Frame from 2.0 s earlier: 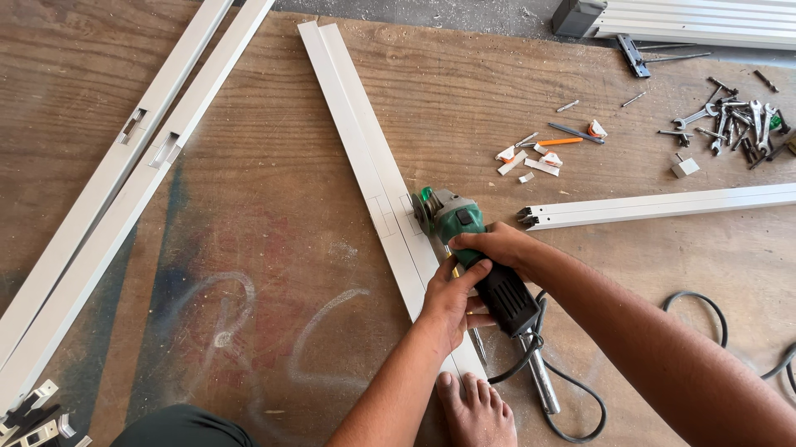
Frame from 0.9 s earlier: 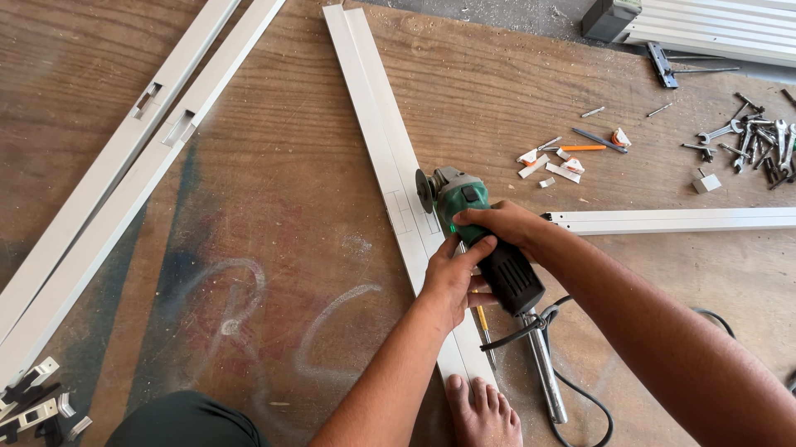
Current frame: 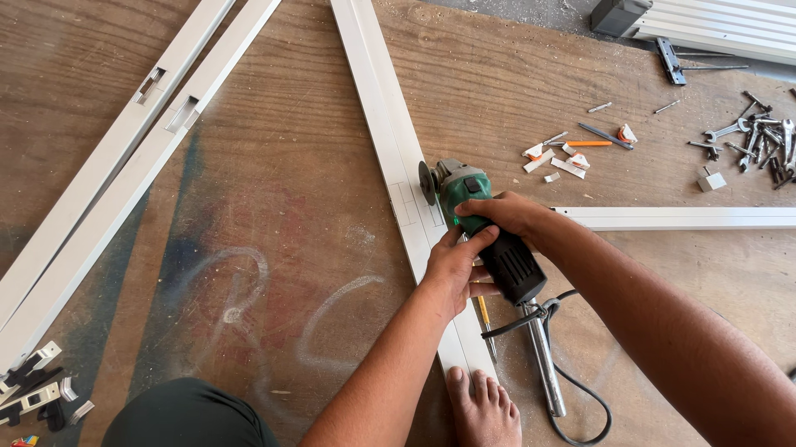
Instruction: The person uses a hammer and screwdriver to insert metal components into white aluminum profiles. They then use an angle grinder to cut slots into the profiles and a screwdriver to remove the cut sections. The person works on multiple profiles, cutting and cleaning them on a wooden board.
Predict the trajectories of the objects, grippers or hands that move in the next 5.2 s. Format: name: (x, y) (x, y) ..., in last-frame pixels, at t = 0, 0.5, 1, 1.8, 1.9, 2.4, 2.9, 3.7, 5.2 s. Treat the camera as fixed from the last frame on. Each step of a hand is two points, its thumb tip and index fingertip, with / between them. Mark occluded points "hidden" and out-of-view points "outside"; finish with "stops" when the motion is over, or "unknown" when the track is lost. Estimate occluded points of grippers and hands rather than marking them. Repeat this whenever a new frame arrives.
green and black angle grinder: (484, 228) (485, 231) (486, 237) (488, 244) (488, 244) (490, 253) (492, 257) (535, 246) (466, 229)
left hand: (495, 230)/(470, 224) (494, 234)/(472, 226) (495, 241)/(476, 230) (497, 248)/(477, 238) (497, 249)/(478, 239) (499, 258)/(484, 247) (501, 262)/(485, 250) (503, 279)/(479, 253) (474, 243)/(446, 224)
right hand: (460, 212)/(475, 226) (460, 214)/(475, 227) (460, 221)/(477, 232) (463, 226)/(480, 239) (463, 228)/(480, 241) (465, 233)/(478, 246) (467, 239)/(483, 253) (518, 218)/(514, 240) (439, 213)/(456, 223)

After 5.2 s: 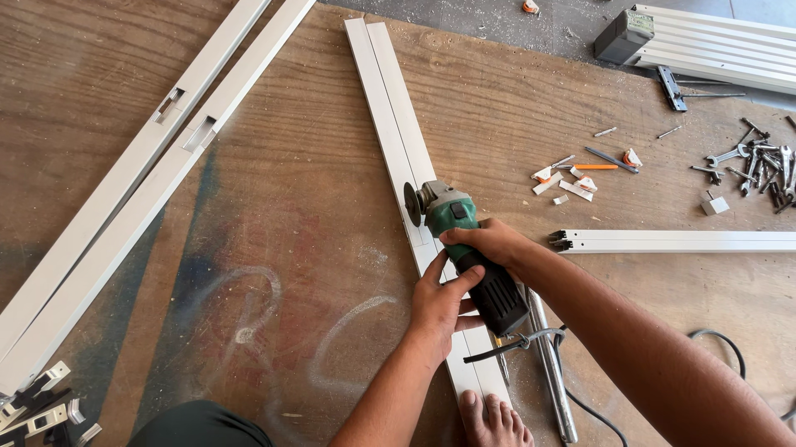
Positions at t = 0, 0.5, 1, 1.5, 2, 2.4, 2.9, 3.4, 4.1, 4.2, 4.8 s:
green and black angle grinder: (471, 256) (469, 254) (467, 254) (467, 254) (465, 253) (465, 254) (464, 260) (467, 267) (467, 277) (468, 277) (484, 287)
left hand: (481, 270)/(452, 250) (475, 266)/(447, 248) (475, 267)/(445, 251) (473, 267)/(446, 252) (471, 267)/(445, 251) (470, 270)/(444, 251) (471, 277)/(446, 257) (472, 283)/(447, 264) (475, 293)/(451, 273) (476, 294)/(453, 274) (495, 306)/(462, 279)
right hand: (445, 239)/(461, 249) (441, 237)/(459, 248) (440, 238)/(458, 249) (438, 237)/(456, 248) (437, 237)/(457, 248) (436, 238)/(457, 247) (436, 246)/(454, 254) (437, 252)/(457, 262) (439, 261)/(460, 271) (439, 261)/(460, 272) (456, 266)/(471, 276)

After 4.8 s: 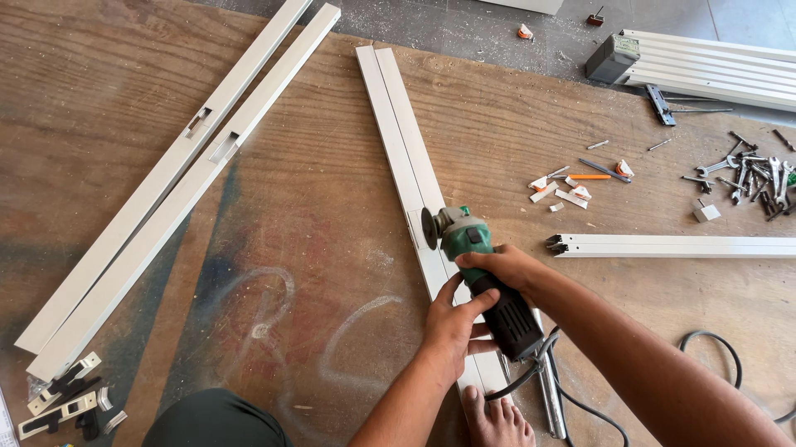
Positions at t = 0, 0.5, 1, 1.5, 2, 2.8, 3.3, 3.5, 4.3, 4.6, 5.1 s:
green and black angle grinder: (486, 281) (485, 252) (481, 250) (481, 249) (479, 249) (476, 250) (476, 253) (476, 256) (480, 272) (481, 274) (519, 276)
left hand: (496, 294)/(466, 273) (493, 263)/(466, 247) (488, 259)/(462, 247) (487, 259)/(462, 246) (485, 258)/(461, 245) (483, 259)/(458, 248) (482, 262)/(458, 250) (482, 266)/(460, 253) (488, 283)/(464, 267) (490, 288)/(463, 272) (527, 304)/(490, 271)
right hand: (460, 261)/(475, 273) (460, 234)/(475, 249) (456, 235)/(471, 248) (454, 234)/(471, 249) (452, 234)/(471, 247) (450, 234)/(470, 246) (450, 238)/(469, 250) (450, 241)/(469, 253) (455, 257)/(473, 269) (455, 260)/(472, 271) (513, 240)/(500, 272)

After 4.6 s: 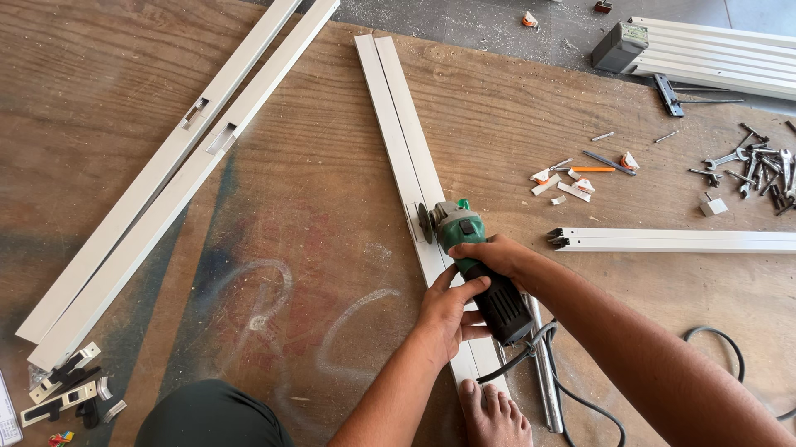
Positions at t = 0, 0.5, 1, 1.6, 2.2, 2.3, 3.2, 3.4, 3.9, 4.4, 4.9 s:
green and black angle grinder: (479, 268) (516, 270) (601, 306) (622, 316) (562, 241) (551, 236) (523, 190) (523, 192) (521, 190) (511, 189) (508, 190)
white aluminum profile: (430, 256) (430, 256) (424, 253) (401, 214) (360, 176) (353, 171) (348, 167) stops
white aluminum profile: (448, 258) (448, 258) (453, 255) (424, 222) (386, 189) (379, 183) (376, 182) (376, 185) (389, 192) stops
left hand: (486, 281)/(460, 266) (523, 298)/(487, 265) (500, 330)/(458, 284) (426, 295)/(410, 238) (336, 223)/(346, 185) (334, 209)/(341, 178) (375, 203)/(347, 180) (376, 200)/(345, 179) (390, 209)/(362, 193) stops
right hand: (452, 253)/(471, 265) (510, 233)/(498, 266) (647, 263)/(578, 279) (630, 287)/(599, 297) (548, 222)/(541, 240) (534, 216)/(530, 235) (503, 183)/(517, 187) (504, 185)/(517, 190) (502, 184)/(515, 185) (492, 187)/(507, 187) (491, 188)/(506, 188)

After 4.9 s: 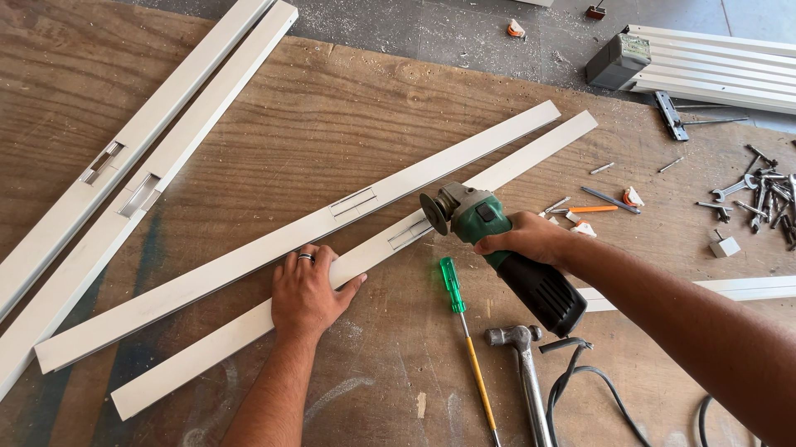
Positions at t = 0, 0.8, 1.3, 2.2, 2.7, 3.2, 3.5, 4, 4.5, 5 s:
green and black angle grinder: (501, 251) (503, 249) (503, 248) (484, 265) (473, 271) (472, 272) (471, 270) (475, 274) (484, 261) (458, 215)
left hand: (362, 279)/(326, 261) (362, 278)/(326, 258) (363, 278)/(328, 257) (366, 276)/(331, 251) (367, 275)/(330, 254) (368, 275)/(330, 251) (369, 274)/(331, 251) (371, 275)/(334, 250) (347, 249)/(310, 226) (320, 244)/(292, 224)
right hand: (482, 253)/(498, 243) (482, 251)/(498, 240) (481, 249)/(499, 238) (459, 266)/(478, 253) (446, 273)/(468, 263) (446, 273)/(468, 262) (443, 271)/(470, 259) (449, 276)/(470, 268) (456, 255)/(478, 243) (430, 209)/(451, 212)

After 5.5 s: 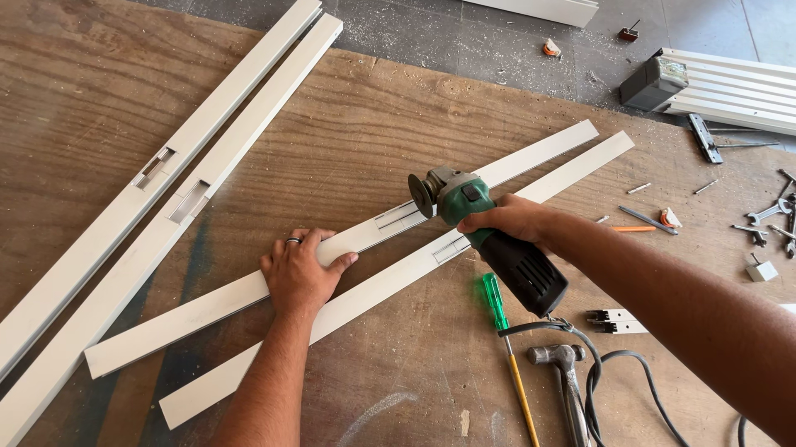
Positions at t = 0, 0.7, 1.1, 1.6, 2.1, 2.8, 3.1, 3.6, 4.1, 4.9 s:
green and black angle grinder: (488, 235) (487, 236) (489, 236) (489, 237) (487, 233) (491, 237) (491, 230) (448, 256) stops
right hand: (463, 232)/(483, 226) (463, 233)/(486, 222) (465, 233)/(485, 224) (464, 232)/(487, 224) (461, 229)/(483, 221) (464, 231)/(484, 227) (464, 223)/(480, 221) (418, 252)/(437, 252) (420, 250)/(437, 247) (421, 250)/(442, 244)

